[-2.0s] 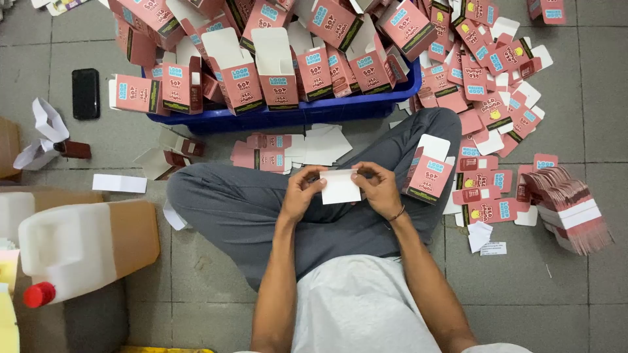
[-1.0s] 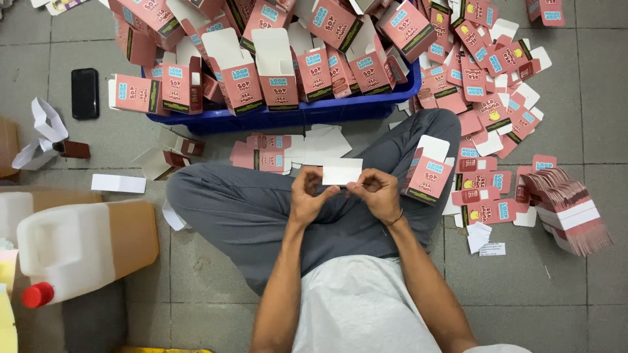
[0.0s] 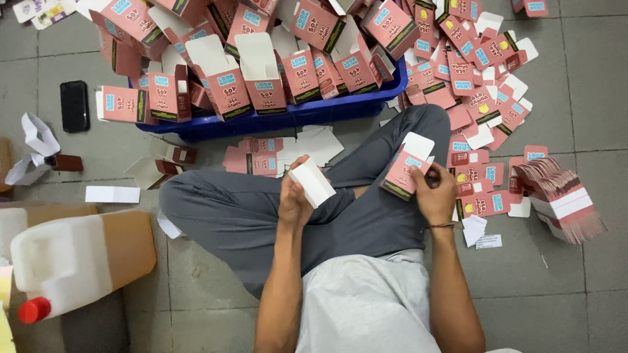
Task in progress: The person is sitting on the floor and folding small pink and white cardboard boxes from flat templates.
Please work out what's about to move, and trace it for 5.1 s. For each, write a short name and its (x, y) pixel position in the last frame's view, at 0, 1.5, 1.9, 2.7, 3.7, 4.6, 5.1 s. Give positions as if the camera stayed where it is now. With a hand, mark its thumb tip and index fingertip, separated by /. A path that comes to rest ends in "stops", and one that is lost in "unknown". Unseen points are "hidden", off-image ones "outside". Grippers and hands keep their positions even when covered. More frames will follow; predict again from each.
white folded cardboard insert: (312, 183) (341, 182) (349, 185) (356, 196) (334, 173) hidden hidden
pink and white cardboard box: (406, 170) (350, 187) (354, 184) (359, 191) (333, 179) hidden hidden
left hand: (296, 184)/(306, 156) (355, 207)/(342, 163) (368, 215)/(364, 171) (370, 226)/(368, 200) (338, 210)/(317, 163) (352, 11)/outside (349, 172)/(347, 155)
right hand: (408, 170)/(427, 166) (341, 221)/(353, 185) (343, 219)/(357, 186) (342, 214)/(357, 187) (386, 195)/(400, 151) (406, 170)/(409, 156) (403, 168)/(408, 154)

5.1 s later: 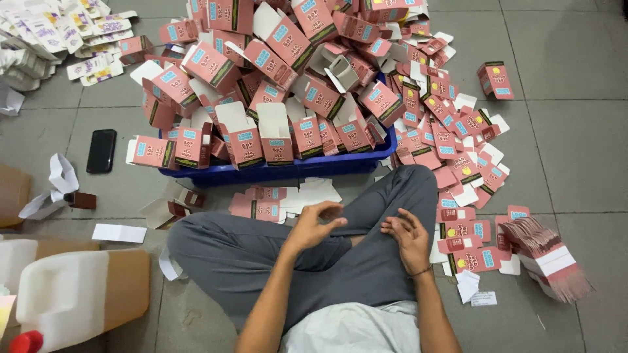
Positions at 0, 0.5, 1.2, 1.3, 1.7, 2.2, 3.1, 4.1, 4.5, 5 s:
pink and white cardboard box: (255, 208) (255, 208) (255, 208) (255, 208) (255, 208) (252, 207) (319, 212) (320, 217) (328, 218) (334, 224)
left hand: (344, 223)/(343, 208) (335, 237)/(331, 235) (335, 237)/(329, 231) (334, 236)/(329, 231) (334, 236)/(328, 229) (271, 206)/(275, 194) (334, 253)/(313, 187) (342, 242)/(302, 194) (329, 232)/(295, 191) (324, 235)/(333, 226)
right hand: (395, 221)/(399, 209) (454, 210)/(465, 208) (444, 237)/(483, 216) (443, 237)/(477, 216) (436, 230)/(480, 209) (445, 225)/(470, 209) (329, 265)/(350, 202) (328, 247)/(352, 196) (339, 240)/(355, 198) (353, 226)/(356, 196)

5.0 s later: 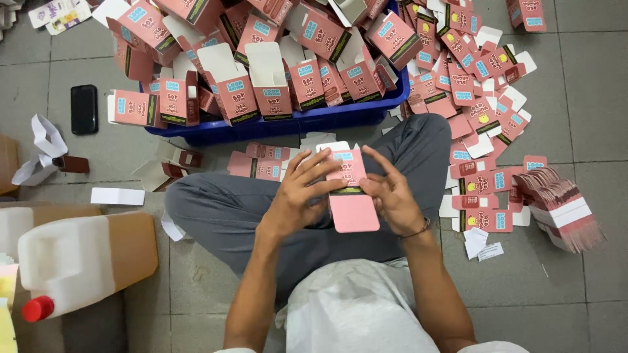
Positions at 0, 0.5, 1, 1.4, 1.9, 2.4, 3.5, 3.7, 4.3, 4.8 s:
pink and white cardboard box: (348, 181) (350, 190) (357, 201) (354, 215) (352, 221) (350, 219) (354, 221) (357, 223) (362, 223) (362, 221)
left hand: (336, 193)/(347, 183) (349, 219)/(339, 176) (350, 214)/(346, 190) (341, 206)/(322, 182) (348, 198)/(341, 191) (342, 184)/(344, 178) (343, 188)/(346, 187) (346, 189)/(350, 188) (349, 197)/(356, 189) (338, 204)/(340, 165)
right hand: (367, 182)/(369, 150) (357, 220)/(374, 175) (363, 215)/(373, 188) (359, 217)/(384, 180) (356, 215)/(365, 206) (350, 218)/(372, 175) (353, 215)/(362, 181) (359, 214)/(367, 184) (363, 203)/(372, 187) (361, 186)/(366, 172)

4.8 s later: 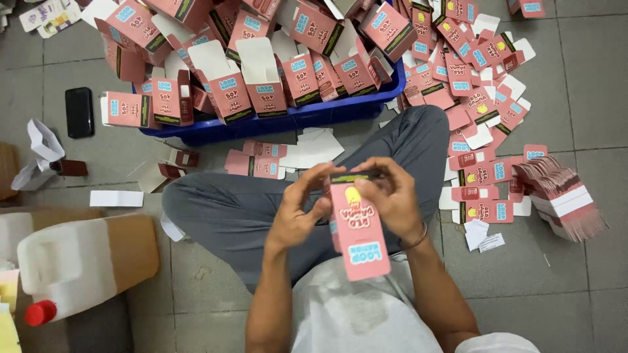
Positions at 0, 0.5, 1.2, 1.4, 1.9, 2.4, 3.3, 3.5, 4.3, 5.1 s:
pink and white cardboard box: (357, 218) (372, 180) (417, 174) stops
white folded cardboard insert: hidden (315, 145) (324, 145) (324, 145) (335, 162) (334, 193) (340, 204) (338, 206) (306, 194) (331, 195)
left hand: (332, 202)/(334, 162) (361, 204)/(351, 171) (328, 164)/(317, 135) (328, 164)/(317, 135) (345, 186)/(319, 153) (327, 187)/(324, 173) (332, 196)/(331, 185) (331, 191)/(327, 174) (292, 182)/(284, 172) (319, 194)/(323, 180)
right hand: (355, 182)/(361, 168) (413, 189)/(393, 159) (425, 166)/(456, 153) (421, 163)/(450, 151) (343, 179)/(353, 168) (345, 192)/(348, 172) (355, 194)/(354, 186) (354, 192)/(361, 172) (315, 168)/(314, 158) (336, 187)/(337, 169)

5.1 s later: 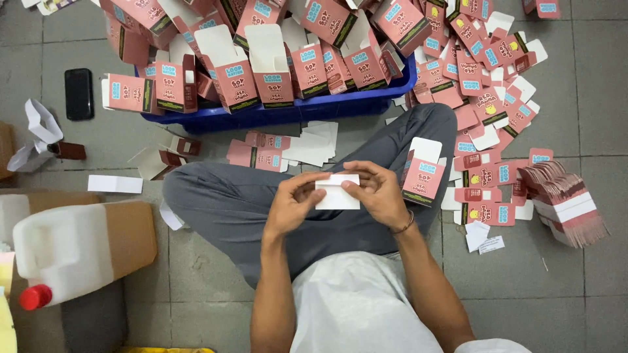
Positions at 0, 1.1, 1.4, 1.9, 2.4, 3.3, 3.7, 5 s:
pink and white cardboard box: (422, 175) (422, 175) (422, 175) (422, 175) (384, 181) (370, 201) (374, 203) (376, 181)
white folded cardboard insert: (338, 192) (348, 187) (348, 188) (331, 187) (337, 191) (368, 204) (374, 206) (372, 188)
left hand: (326, 191)/(330, 177) (343, 203)/(332, 197) (345, 205)/(325, 166) (327, 205)/(293, 153) (335, 210)/(319, 164) (389, 226)/(386, 198) (392, 236)/(390, 203) outside/(313, 352)
right hand: (342, 184)/(344, 166) (354, 198)/(365, 197) (355, 199)/(383, 173) (416, 173)/(451, 168) (362, 205)/(390, 173) (366, 236)/(383, 189) (355, 233)/(384, 188) (341, 201)/(377, 177)

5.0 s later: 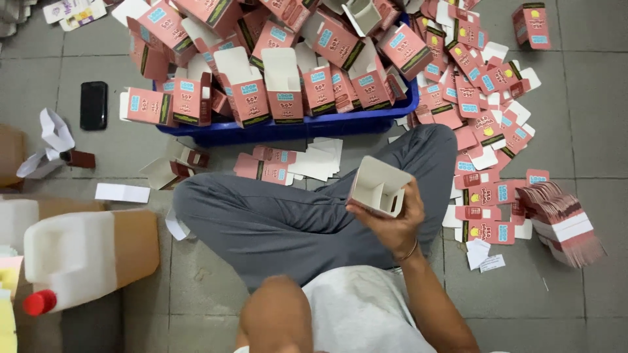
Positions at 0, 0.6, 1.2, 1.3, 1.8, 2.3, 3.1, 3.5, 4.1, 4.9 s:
pink and white cardboard box: (379, 190) (287, 45) (247, 21) (244, 30) stops
pink and white cardboard box: (261, 170) (261, 170) (261, 170) (261, 170) (261, 170) (274, 160) (267, 161) (285, 155) (353, 183) (363, 188)
left hand: outside (270, 334)/(254, 335) (155, 289)/(210, 218) (186, 268)/(225, 212) (315, 168)/(314, 171) (284, 158)/(287, 153) (283, 168)/(283, 143) (283, 177)/(284, 138) (346, 235)/(341, 151) (363, 208)/(337, 158)
right hand: (346, 207)/(382, 185) (268, 65)/(298, 10) outside outside (427, 177)/(436, 170) (420, 182)/(434, 172) (420, 182)/(431, 175) (421, 185)/(432, 178) (356, 244)/(374, 150) (361, 198)/(361, 206)

